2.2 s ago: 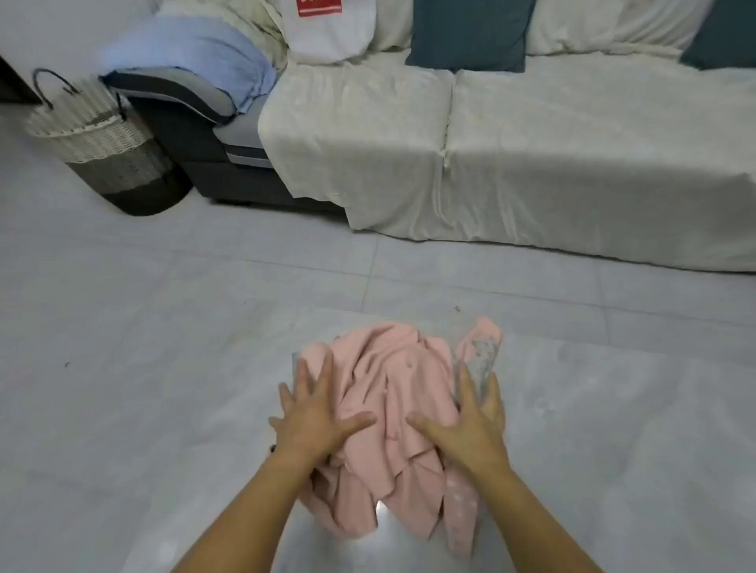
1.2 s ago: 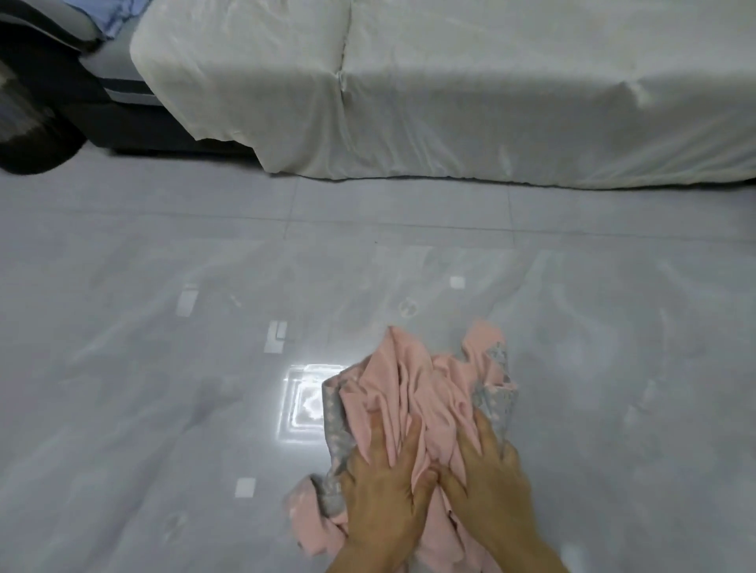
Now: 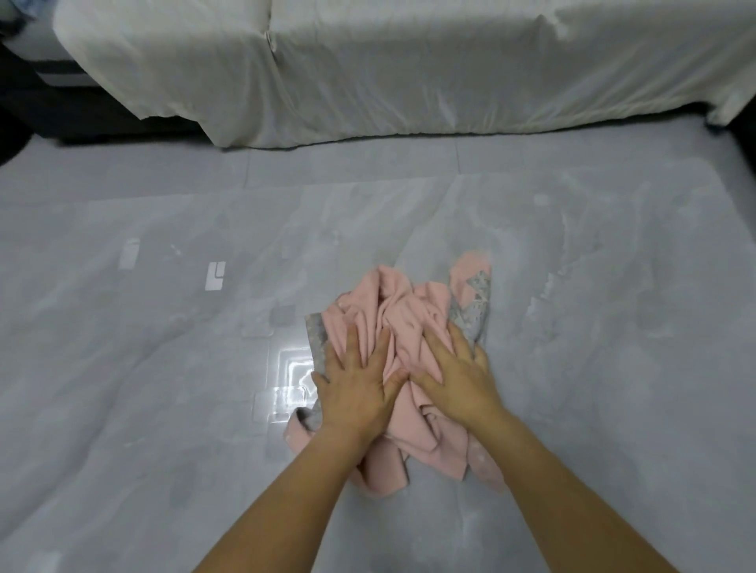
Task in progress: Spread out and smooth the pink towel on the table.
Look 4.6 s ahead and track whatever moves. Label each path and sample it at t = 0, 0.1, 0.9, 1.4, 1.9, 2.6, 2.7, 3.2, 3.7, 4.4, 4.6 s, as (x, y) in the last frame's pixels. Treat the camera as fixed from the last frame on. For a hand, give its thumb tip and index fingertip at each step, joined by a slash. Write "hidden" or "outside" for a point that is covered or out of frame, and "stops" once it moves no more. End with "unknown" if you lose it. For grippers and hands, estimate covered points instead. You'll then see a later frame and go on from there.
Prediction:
pink towel with grey patterned ends: (402, 366) (412, 370) (432, 397) (428, 340) (469, 325) (480, 349) (490, 348) (507, 342) (535, 344) (606, 369) (599, 367)
left hand: (407, 365)/(388, 324) (411, 364)/(392, 320) (477, 315)/(459, 280) (527, 293)/(501, 298) (575, 280)/(567, 280) (582, 254)/(565, 263) (598, 257)/(583, 257) (621, 272)/(638, 248) (698, 248)/(687, 252) outside outside
right hand: (407, 365)/(423, 323) (434, 364)/(446, 326) (481, 344)/(479, 350) (536, 319)/(538, 324) (595, 325)/(603, 325) (556, 299)/(601, 295) (555, 296)/(605, 289) (587, 283)/(581, 286) (637, 296)/(665, 301) outside outside

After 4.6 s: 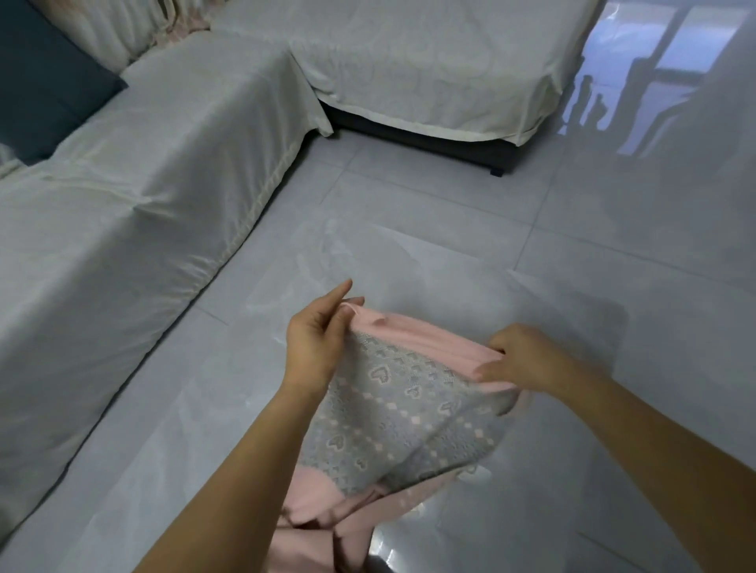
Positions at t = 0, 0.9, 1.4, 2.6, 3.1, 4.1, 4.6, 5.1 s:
pink towel with grey patterned ends: (348, 508) (388, 382) (404, 399) (337, 456) (347, 468) (349, 469) (304, 523) (310, 533)
left hand: (347, 307)/(349, 278) (358, 229)/(351, 222) (433, 306)/(412, 274) (401, 504)/(386, 496) (423, 504)/(419, 516) (455, 480)/(419, 453) (269, 545)/(231, 510) (272, 555)/(265, 504)
right hand: (474, 377)/(505, 370) (479, 250)/(486, 260) (463, 332)/(459, 307) (437, 442)/(443, 435) (465, 434)/(464, 431) (486, 350)/(498, 314) (333, 551)/(318, 500) outside/(330, 540)

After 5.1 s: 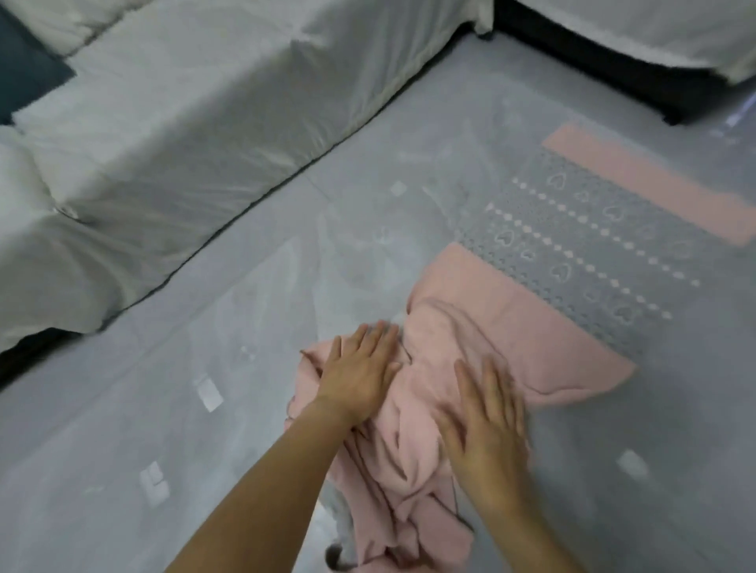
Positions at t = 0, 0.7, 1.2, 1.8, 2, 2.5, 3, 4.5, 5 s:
pink towel with grey patterned ends: (443, 354) (450, 381) (422, 353) (355, 451) (330, 457) (372, 391) (400, 393) (438, 443) (410, 469)
left hand: (402, 360)/(395, 322) (374, 370)/(360, 371) (309, 394)/(286, 336) (206, 477)/(228, 420) (158, 502)/(188, 439) (164, 522)/(185, 485) (383, 438)/(371, 396) (450, 396)/(434, 372) (374, 421)/(353, 417)
right hand: (439, 405)/(460, 366) (486, 420)/(480, 394) (330, 384)/(322, 356) (297, 380)/(264, 368) (262, 394)/(240, 397) (272, 410)/(261, 410) (451, 447)/(474, 412) (503, 466)/(538, 467) (500, 546)/(497, 528)

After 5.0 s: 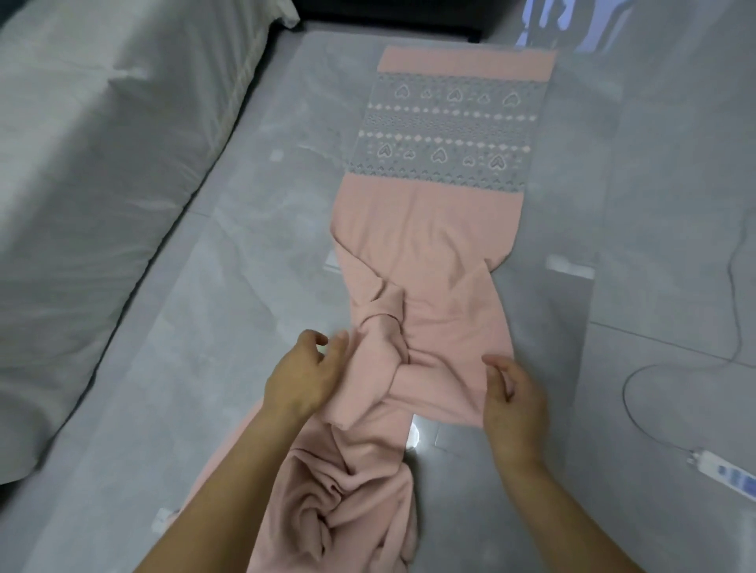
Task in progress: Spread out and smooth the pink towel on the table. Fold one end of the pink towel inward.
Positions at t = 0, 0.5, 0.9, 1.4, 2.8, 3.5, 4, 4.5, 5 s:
pink towel with grey patterned ends: (396, 354) (406, 359) (400, 365) (394, 380) (339, 412) (350, 450) (312, 505) (300, 541) (289, 561)
left hand: (345, 329)/(329, 346) (377, 337)/(364, 343) (351, 329)/(345, 308) (304, 402)/(274, 364) outside/(208, 558) (297, 563)/(302, 567) outside outside outside
right hand: (492, 369)/(484, 358) (473, 383)/(477, 365) (489, 381)/(497, 345) (460, 426)/(486, 396) (249, 566)/(227, 507) (235, 544)/(217, 518) (214, 549)/(163, 547) outside outside

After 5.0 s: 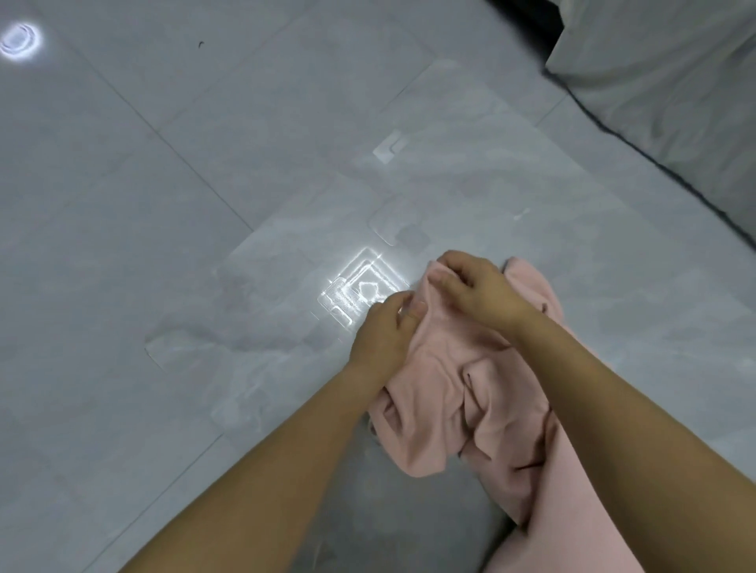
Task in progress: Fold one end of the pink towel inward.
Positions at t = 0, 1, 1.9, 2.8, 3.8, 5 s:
pink towel with grey patterned ends: (561, 484) (537, 440) (459, 390) (407, 278) (501, 385) (568, 467)
left hand: (425, 295)/(427, 301) (351, 280)/(348, 281) (272, 275)/(252, 270) outside (315, 352)/(317, 361) (401, 415)/(403, 418)
right hand: (431, 270)/(442, 286) (457, 282)/(458, 293) (347, 219)/(381, 203) outside (482, 209)/(506, 202) (546, 308)/(562, 322)

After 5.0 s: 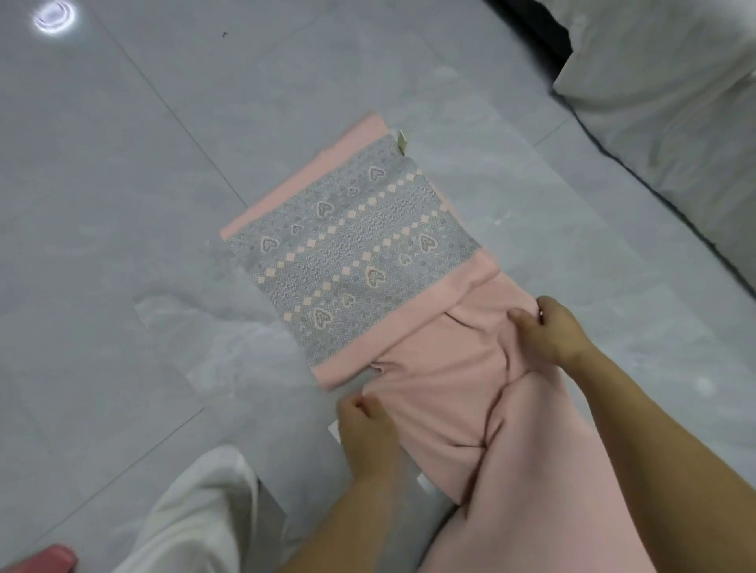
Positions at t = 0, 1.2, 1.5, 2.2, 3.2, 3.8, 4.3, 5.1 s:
pink towel with grey patterned ends: (514, 455) (469, 424) (463, 428) (461, 419) (464, 448) (497, 469) (512, 488) hidden
left hand: (364, 392)/(367, 395) (315, 345)/(293, 348) (328, 355)/(322, 369) (333, 365)/(315, 378) (370, 404)/(362, 377) (394, 444)/(352, 418) (421, 484)/(432, 459) unknown
right hand: (513, 308)/(528, 322) (457, 256)/(471, 243) (454, 317)/(473, 319) (492, 304)/(493, 302) (499, 343)/(506, 294) (536, 362)/(552, 322) (575, 382)/(563, 338) unknown

